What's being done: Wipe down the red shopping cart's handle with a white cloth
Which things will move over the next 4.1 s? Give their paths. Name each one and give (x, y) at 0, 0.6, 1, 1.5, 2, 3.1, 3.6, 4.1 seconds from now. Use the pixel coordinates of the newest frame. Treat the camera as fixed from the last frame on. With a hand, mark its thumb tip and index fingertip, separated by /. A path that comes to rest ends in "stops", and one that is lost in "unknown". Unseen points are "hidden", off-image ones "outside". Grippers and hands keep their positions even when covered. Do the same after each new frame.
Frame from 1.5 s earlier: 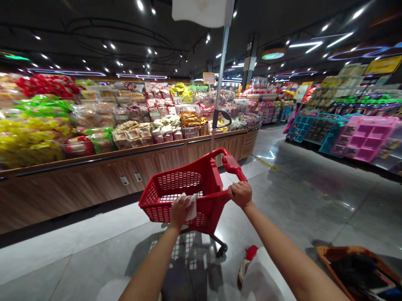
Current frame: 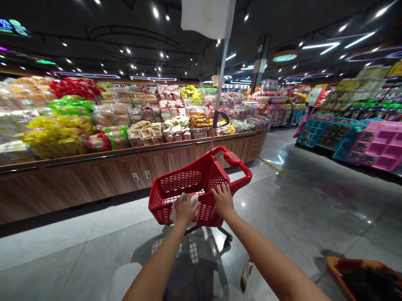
red shopping cart: (196, 192) (202, 192) (206, 193) (209, 193) (210, 190) (216, 187) stops
white cloth: (190, 203) (186, 217) (199, 217) (195, 227) (185, 224) (209, 223) (211, 223) (212, 222)
left hand: (196, 203)/(192, 196) (187, 215)/(186, 209) (200, 215)/(201, 208) (199, 223)/(199, 217) (184, 223)/(187, 219) (210, 221)/(211, 217) (215, 222)/(215, 216) (216, 221)/(215, 217)
right hand: (215, 200)/(211, 189) (220, 202)/(215, 190) (220, 216)/(210, 198) (208, 232)/(199, 211) (214, 223)/(204, 211) (221, 228)/(216, 219) stops

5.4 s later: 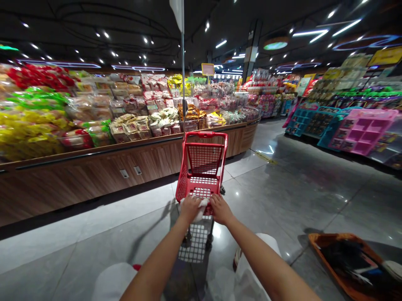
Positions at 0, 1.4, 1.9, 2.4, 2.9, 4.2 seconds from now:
red shopping cart: (202, 177) (173, 186) (170, 187) (174, 185) (174, 185) (177, 201)
white cloth: (200, 208) (185, 220) (183, 224) (189, 214) (192, 215) (177, 243)
left hand: (201, 206)/(200, 203) (185, 221)/(185, 218) (182, 223)/(181, 222) (190, 207)/(187, 197) (196, 220)/(194, 207) (184, 246)/(180, 239)
right hand: (212, 212)/(208, 201) (174, 199)/(175, 205) (192, 206)/(192, 205) (197, 211)/(197, 207) (198, 213)/(195, 206) (202, 245)/(196, 221)

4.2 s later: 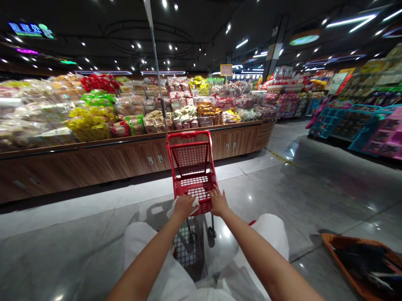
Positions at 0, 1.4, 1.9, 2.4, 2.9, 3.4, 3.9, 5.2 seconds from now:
red shopping cart: (193, 176) (192, 177) (193, 177) (193, 176) (193, 176) (194, 176) (200, 179) (200, 179)
white cloth: (192, 205) (185, 208) (187, 205) (192, 206) (193, 206) (187, 206) (192, 195) (197, 191)
left hand: (197, 207)/(194, 203) (203, 205)/(201, 201) (192, 206)/(190, 203) (197, 207)/(195, 203) (199, 207)/(198, 204) (201, 206)/(200, 201) (191, 196)/(194, 195) (202, 189)/(200, 185)
right hand: (211, 210)/(207, 193) (208, 211)/(205, 191) (213, 208)/(208, 188) (213, 207)/(207, 192) (208, 213)/(202, 199) (204, 215)/(200, 198) (223, 213)/(218, 205) (224, 200)/(222, 195)

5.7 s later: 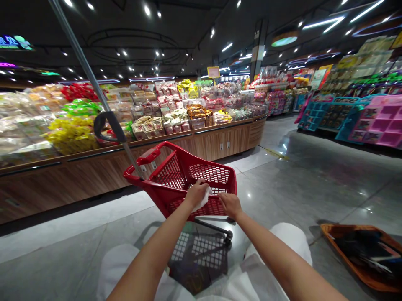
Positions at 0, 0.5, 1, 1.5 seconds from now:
red shopping cart: (185, 186) (179, 188) stops
white cloth: (192, 199) (193, 204) (205, 202) (191, 202)

